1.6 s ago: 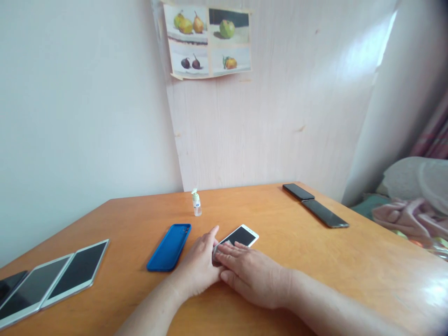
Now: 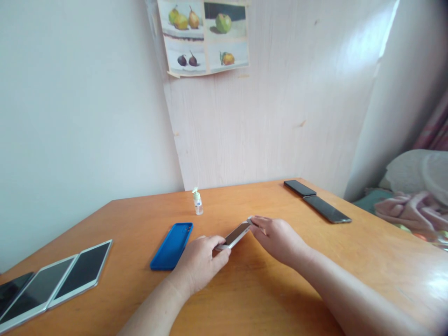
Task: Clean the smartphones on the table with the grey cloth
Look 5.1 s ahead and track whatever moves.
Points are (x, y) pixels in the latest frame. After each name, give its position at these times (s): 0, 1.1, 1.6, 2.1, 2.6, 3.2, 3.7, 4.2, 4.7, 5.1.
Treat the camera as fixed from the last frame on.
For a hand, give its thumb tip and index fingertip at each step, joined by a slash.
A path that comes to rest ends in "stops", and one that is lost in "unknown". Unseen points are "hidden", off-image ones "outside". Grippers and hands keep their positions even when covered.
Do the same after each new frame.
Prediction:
white smartphone: (234, 235) (232, 231) (236, 236) (231, 235) (232, 242) (233, 245) (234, 245) stops
small grey cloth: (251, 221) (224, 226) (227, 229) (229, 235) (245, 226) (243, 227) (241, 226) (241, 226) (242, 225) (234, 243)
left hand: (228, 249)/(230, 250) (224, 239)/(224, 251) (223, 238)/(226, 252) (234, 257)/(225, 240) (229, 264)/(221, 253) (232, 269)/(220, 234) (231, 267)/(219, 228) (231, 267)/(219, 229) (230, 267)/(220, 230) (229, 265)/(223, 242)
right hand: (254, 226)/(249, 224) (238, 248)/(224, 227) (239, 254)/(227, 231) (239, 255)/(227, 240) (247, 240)/(242, 228) (244, 239)/(240, 229) (243, 237)/(239, 227) (244, 239)/(240, 228) (244, 236)/(240, 226) (245, 260)/(235, 245)

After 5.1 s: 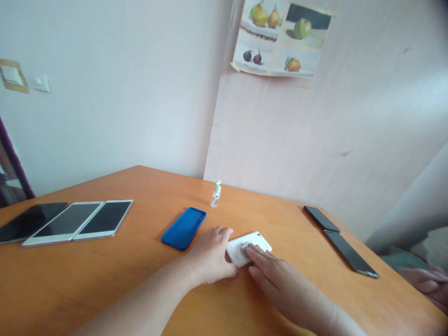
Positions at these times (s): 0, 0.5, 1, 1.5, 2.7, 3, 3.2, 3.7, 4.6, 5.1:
small grey cloth: (246, 246) (246, 255) (239, 260) (260, 252) (243, 233) (239, 237) (234, 242) (232, 251) (248, 246) (260, 234)
left hand: (235, 267)/(233, 242) (236, 266)/(234, 250) (237, 265)/(234, 253) (236, 269)/(235, 250) (237, 269)/(235, 231) (238, 267)/(235, 230) (237, 266)/(234, 230) (238, 267)/(236, 232) (235, 267)/(235, 249) (237, 264)/(237, 243)
right hand: (254, 269)/(245, 249) (255, 277)/(246, 265) (251, 283)/(241, 280) (265, 249)/(260, 254) (246, 254)/(240, 239) (244, 264)/(237, 244) (244, 269)/(235, 248) (246, 276)/(233, 255) (258, 268)/(251, 263) (262, 241)/(257, 228)

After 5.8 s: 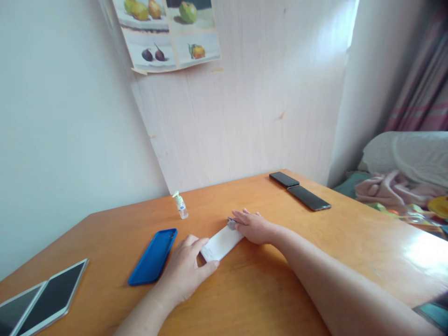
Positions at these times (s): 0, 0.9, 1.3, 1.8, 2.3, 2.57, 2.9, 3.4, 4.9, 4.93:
small grey cloth: (232, 224) (240, 230) (243, 231) (244, 221) (217, 247) (222, 231) (222, 228) (224, 226) (226, 231) (227, 230)
left hand: (215, 261)/(213, 244) (216, 261)/(213, 243) (216, 261)/(213, 242) (214, 261)/(212, 241) (216, 261)/(213, 245) (216, 262)/(209, 237) (214, 263)/(206, 234) (211, 265)/(205, 233) (213, 265)/(212, 244) (213, 266)/(212, 244)
right hand: (239, 227)/(232, 220) (240, 236)/(236, 225) (245, 235)/(244, 235) (250, 223)/(246, 225) (219, 254)/(223, 251) (222, 249)/(218, 235) (222, 241)/(219, 230) (224, 239)/(223, 226) (230, 246)/(224, 233) (231, 244)/(226, 229)

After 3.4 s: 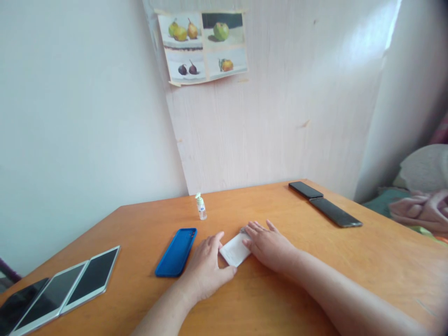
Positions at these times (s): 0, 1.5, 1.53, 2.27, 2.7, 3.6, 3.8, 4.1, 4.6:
white smartphone: (239, 248) (239, 247) (239, 246) (244, 243) (235, 244) (236, 246) (229, 248) (229, 249) (234, 255)
small grey cloth: (244, 231) (246, 236) (246, 235) (225, 254) (241, 239) (239, 237) (237, 246) (242, 249) (257, 240)
left hand: (230, 268)/(224, 235) (232, 269)/(231, 247) (233, 269)/(231, 247) (231, 268)/(229, 246) (230, 265)/(224, 246) (234, 270)/(237, 246) (235, 272)/(229, 241) (236, 269)/(229, 244) (236, 267)/(230, 239)
right hand: (244, 244)/(241, 231) (249, 252)/(243, 238) (251, 249)/(245, 234) (237, 264)/(225, 252) (248, 258)/(242, 240) (247, 252)/(237, 235) (248, 261)/(234, 245) (253, 254)/(242, 252) (260, 240)/(259, 245)

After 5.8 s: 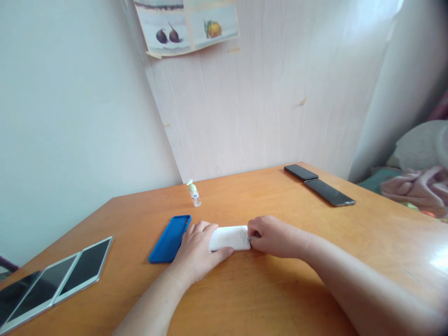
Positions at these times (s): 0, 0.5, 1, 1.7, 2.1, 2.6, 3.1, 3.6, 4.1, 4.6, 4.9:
small grey cloth: (251, 238) (248, 228) (241, 235) (239, 226) (243, 222) (240, 225) (239, 234) (247, 231) (233, 235) (219, 240) (233, 227)
left hand: (230, 249)/(221, 229) (234, 259)/(225, 231) (212, 264)/(217, 245) (229, 263)/(221, 231) (230, 263)/(219, 224) (229, 262)/(221, 226) (229, 262)/(222, 233) (230, 263)/(223, 235) (230, 263)/(222, 234) (229, 260)/(220, 231) (230, 264)/(220, 228)
right hand: (257, 239)/(253, 240) (251, 228)/(249, 227) (246, 234)/(237, 239) (241, 233)/(235, 224) (245, 233)/(241, 220) (246, 243)/(239, 229) (248, 257)/(240, 238) (251, 255)/(241, 241) (240, 254)/(233, 241) (231, 255)/(221, 241) (238, 240)/(233, 229)

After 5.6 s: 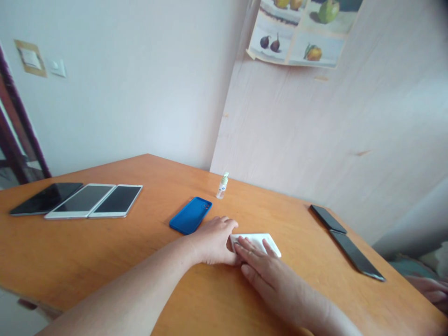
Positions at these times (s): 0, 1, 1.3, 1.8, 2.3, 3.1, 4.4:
white smartphone: (255, 245) (254, 245) (253, 246) (251, 247) (253, 245) (256, 245) (265, 229)
small grey cloth: (237, 243) (249, 248) (269, 237) (251, 231) (245, 240) (278, 239) hidden
left hand: (241, 262)/(239, 232) (242, 264)/(238, 241) (240, 265)/(240, 232) (241, 263)/(240, 218) (241, 262)/(241, 225) (240, 263)/(240, 241) (214, 208)/(211, 206)
right hand: (249, 265)/(238, 244) (259, 270)/(246, 252) (267, 250)/(260, 239) (253, 246)/(249, 231) (252, 263)/(244, 241) (280, 244)/(274, 239) (272, 234)/(271, 246)

